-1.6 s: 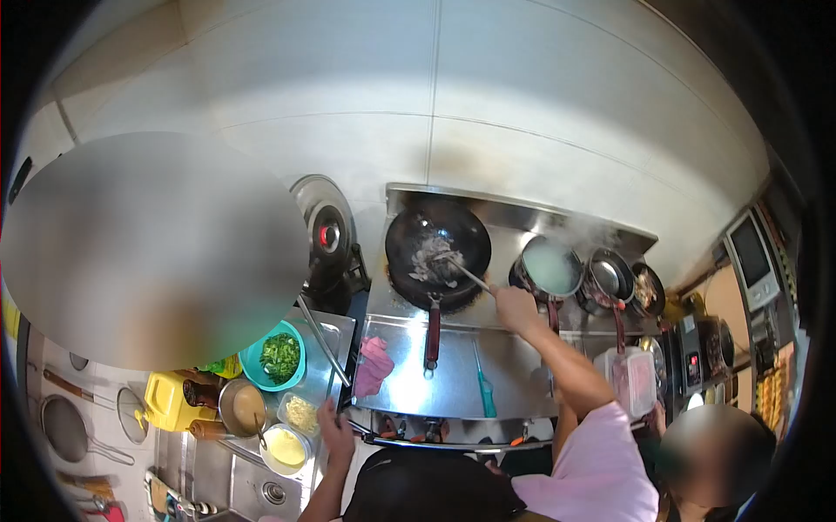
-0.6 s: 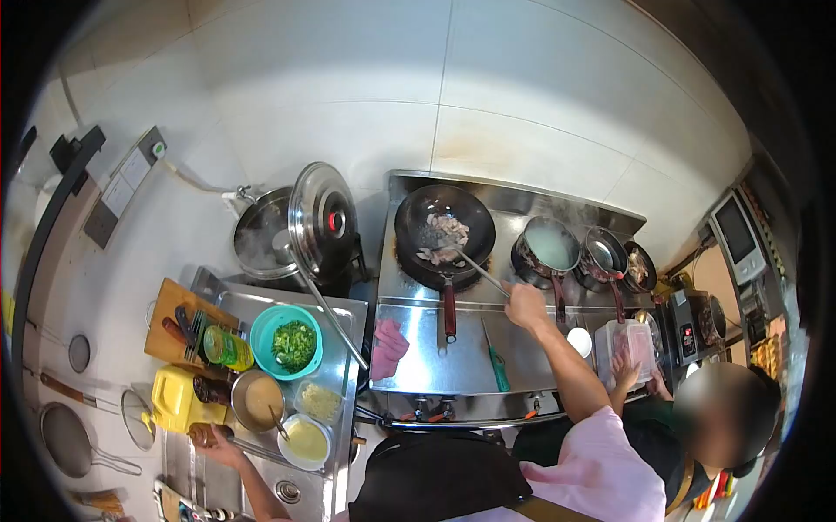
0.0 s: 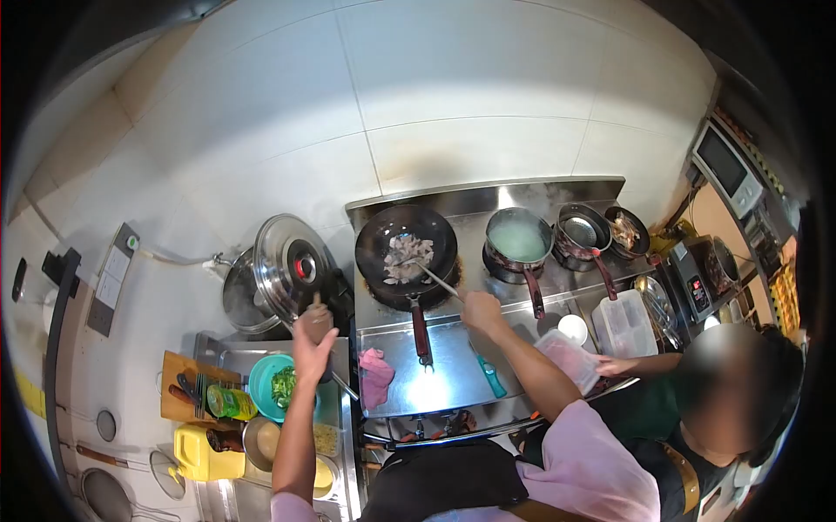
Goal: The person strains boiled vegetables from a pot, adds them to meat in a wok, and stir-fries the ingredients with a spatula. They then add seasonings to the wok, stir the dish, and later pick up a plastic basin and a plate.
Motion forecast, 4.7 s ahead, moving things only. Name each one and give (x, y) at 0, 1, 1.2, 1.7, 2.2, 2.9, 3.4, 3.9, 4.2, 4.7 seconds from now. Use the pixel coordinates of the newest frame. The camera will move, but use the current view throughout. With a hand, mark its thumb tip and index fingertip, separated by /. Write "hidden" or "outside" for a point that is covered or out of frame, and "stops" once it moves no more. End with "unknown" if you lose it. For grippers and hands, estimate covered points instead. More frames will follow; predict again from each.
long metal spatula: (440, 281) (470, 265) (461, 269) (457, 250) (409, 240) (425, 268) (442, 290) (427, 300) stops
brown sauce squeeze bottle: (316, 321) (369, 284) (364, 287) (261, 391) (205, 483) (232, 472) (242, 474) stops
saucepan with dark red handle: (517, 241) (517, 241) (517, 241) (517, 241) (517, 241) (517, 241) (517, 241) (517, 241) (517, 240) (502, 230)
left hand: (335, 333)/(310, 314) (382, 296)/(357, 282) (380, 294)/(348, 281) (282, 389)/(245, 383) (209, 475)/(196, 485) (231, 459)/(221, 473) (322, 432)/(310, 424) (443, 433)/(442, 431) (437, 428)/(436, 424) (396, 450)/(392, 442)
right hand: (469, 309)/(461, 294) (512, 280)/(506, 276) (499, 273)/(497, 271) (477, 255)/(476, 258) (431, 248)/(429, 246) (449, 291)/(451, 286) (469, 332)/(463, 310) (549, 299)/(549, 301) (526, 289)/(526, 295) (512, 301)/(518, 304)

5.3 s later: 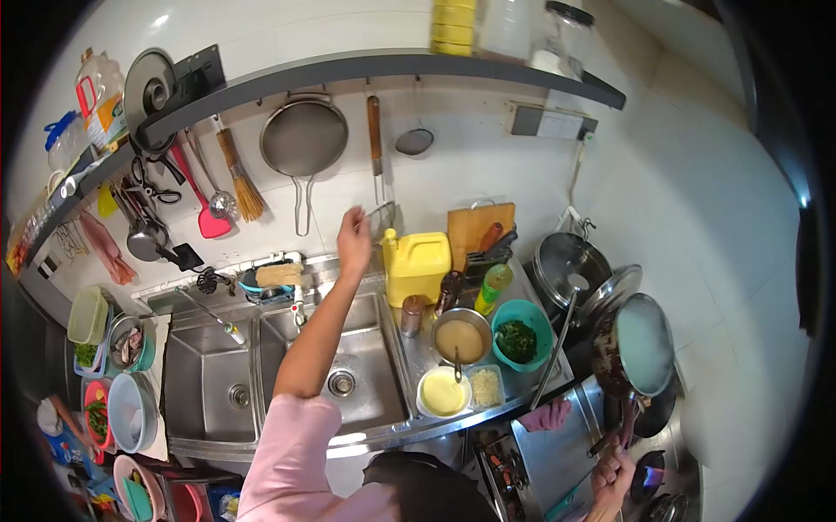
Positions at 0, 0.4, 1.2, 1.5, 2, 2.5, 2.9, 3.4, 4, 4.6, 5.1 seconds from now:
saucepan with dark red handle: (636, 346) (569, 331) (472, 297) (378, 340) (350, 358) (355, 346) (346, 355) (358, 329) (394, 318) (391, 372) (650, 389)
mesh strainer with wooden handle: (380, 219) (354, 225) (332, 351) (302, 415) (313, 402) (334, 383) (336, 383) (333, 379) (326, 390) (397, 368) (640, 376)
left hand: (367, 218)/(360, 211) (375, 158)/(370, 166) (299, 367)/(307, 353) (293, 443)/(301, 441) (315, 462)/(318, 460) (320, 452)/(322, 449) (315, 453)/(319, 450) (304, 456)/(309, 453) (292, 465)/(300, 459) (350, 473)/(357, 471) (645, 459)/(635, 466)
right hand: (621, 449)/(617, 443) (558, 446)/(556, 442) (515, 447)/(518, 442) (446, 455)/(451, 454) (379, 458)/(384, 456) (388, 447)/(390, 436) (393, 447)/(392, 436) (372, 447)/(380, 442) (392, 447)/(400, 440) (395, 496)/(402, 500) (605, 483)/(600, 486)

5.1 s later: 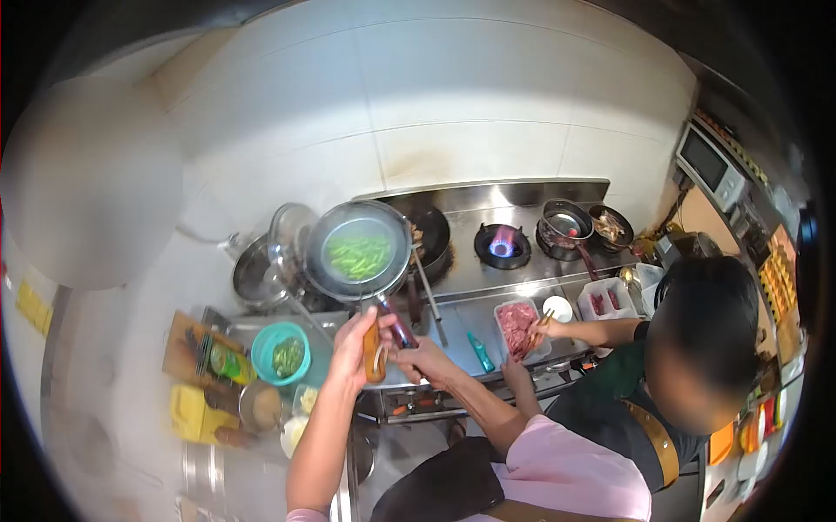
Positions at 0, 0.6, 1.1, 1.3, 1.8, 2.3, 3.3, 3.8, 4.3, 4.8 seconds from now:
long metal spatula: (426, 287) (426, 287) (426, 287) (426, 287) (426, 287) (419, 267) (423, 221) (415, 238) (415, 239) (430, 248)
saucepan with dark red handle: (358, 253) (504, 227) stops
mesh strainer with wooden handle: (359, 251) (504, 230) stops
left hand: (372, 309)/(387, 316) (436, 338)/(438, 341) (432, 360)/(434, 361) (421, 378)/(425, 380) (410, 383)/(413, 383) (404, 373)/(406, 373) (377, 396)/(378, 395) (377, 386)/(380, 384) (379, 380)/(382, 378) (377, 390)/(379, 387)
right hand: (391, 354)/(398, 357) (493, 262)/(496, 266) (509, 280)/(495, 286) (482, 370)/(477, 376) (506, 373)/(505, 373) (424, 298)/(429, 293) (435, 215)/(434, 218) (442, 241)/(445, 244) (433, 256)/(434, 250) (453, 256)/(455, 254)

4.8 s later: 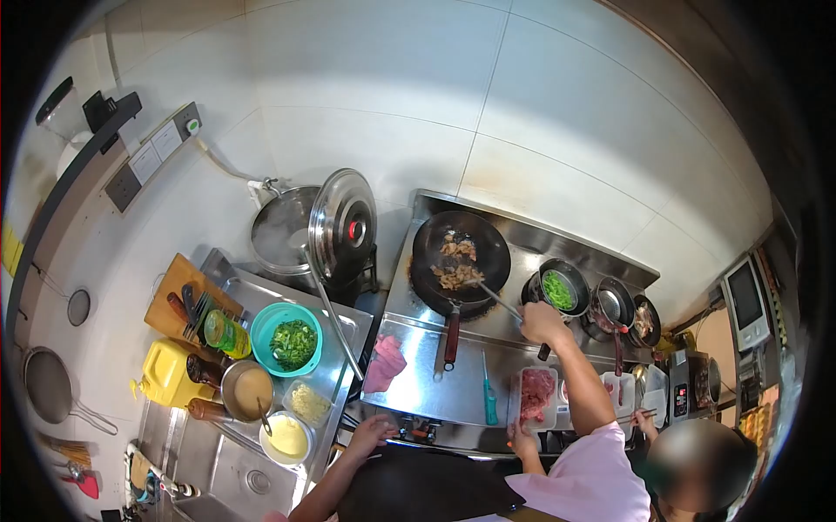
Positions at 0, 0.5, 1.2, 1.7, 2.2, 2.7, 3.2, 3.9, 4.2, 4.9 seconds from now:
long metal spatula: (499, 299) (485, 286) (505, 266) (501, 281) (456, 336) (385, 423) (391, 416) (492, 283) (457, 318) (345, 442)
left hand: (387, 425)/(388, 419) (383, 431)/(381, 427) (316, 422)/(322, 422) (323, 421)/(322, 422) (335, 430)/(329, 430) (339, 422)/(335, 426) (332, 420)/(329, 421) (303, 461)/(307, 461) (277, 458)/(277, 460) (302, 460)/(298, 466)
right hand: (525, 323)/(526, 319) (501, 312)/(504, 308) (519, 322)/(522, 307) (512, 332)/(514, 324) (504, 376)/(496, 368) (446, 443)/(437, 428) (455, 443)/(442, 440) (520, 338)/(526, 321) (503, 364)/(495, 358) (408, 450)/(392, 437)

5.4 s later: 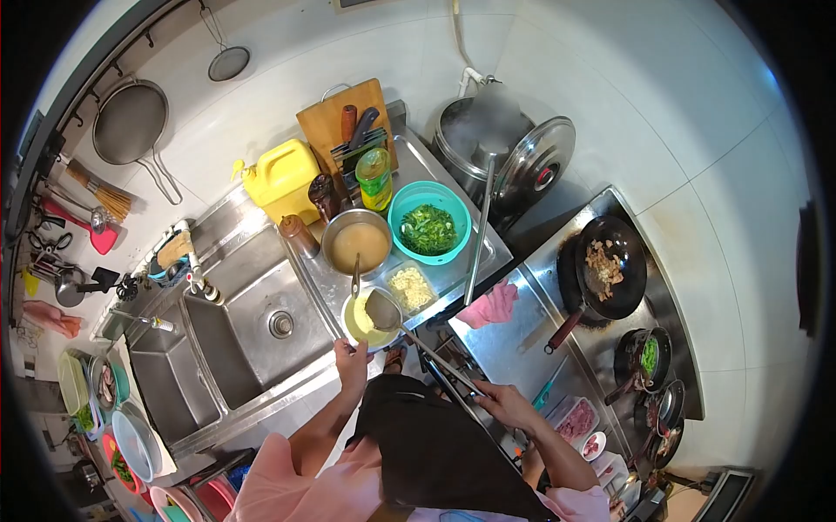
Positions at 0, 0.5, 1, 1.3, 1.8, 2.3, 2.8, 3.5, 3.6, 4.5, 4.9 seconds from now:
long metal spatula: (431, 352) (439, 358) (575, 330) (627, 325) (628, 334) (631, 323) (626, 331) (645, 339) (650, 337) (636, 308) (615, 321)
mesh strainer with wooden handle: (649, 356) (649, 356) (649, 356) (649, 356) (649, 356) (667, 355) (639, 255) (643, 253) (649, 256) (603, 211) (461, 148)
left hand: (363, 341)/(353, 342) (352, 339)/(346, 341) (355, 350)/(358, 353) (441, 363)/(441, 361) (660, 367)/(650, 374) (658, 377)/(656, 381) (617, 304)/(615, 303) (584, 294)/(600, 270) (588, 296)/(607, 272) (546, 320)/(545, 301) (422, 333)/(424, 313)
right hand: (480, 400)/(471, 377) (494, 408)/(482, 395) (587, 401)/(575, 388) (615, 373)/(627, 358) (604, 360)/(601, 362) (619, 339)/(613, 334) (615, 371)/(615, 366) (628, 380)/(632, 369) (634, 377)/(636, 368) (620, 352)/(628, 334) (603, 368)/(610, 350)

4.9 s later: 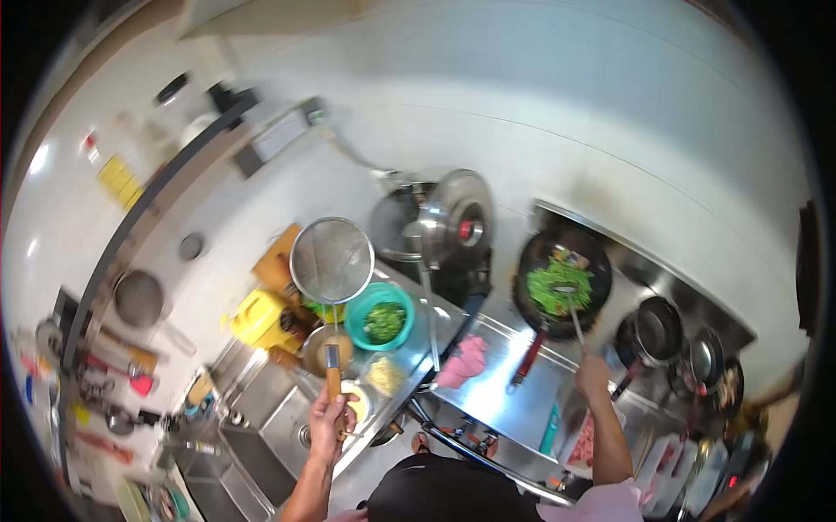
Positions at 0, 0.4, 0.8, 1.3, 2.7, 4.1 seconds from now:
long metal spatula: (576, 321) (564, 324) (553, 318) (572, 326) (571, 306) (591, 323)
mesh strainer with wooden handle: (332, 261) (237, 372) (269, 408) (211, 385) (205, 334) (205, 334)
left hand: (341, 397)/(344, 384) (286, 455)/(278, 441) (220, 415)/(228, 409) (135, 321)/(141, 324) (215, 302)/(204, 287) (553, 346)/(546, 350)
right hand: (585, 370)/(586, 350) (575, 362)/(577, 342) (566, 353)/(570, 338) (589, 354)/(586, 333) (570, 339)/(577, 327) (610, 364)/(610, 356)

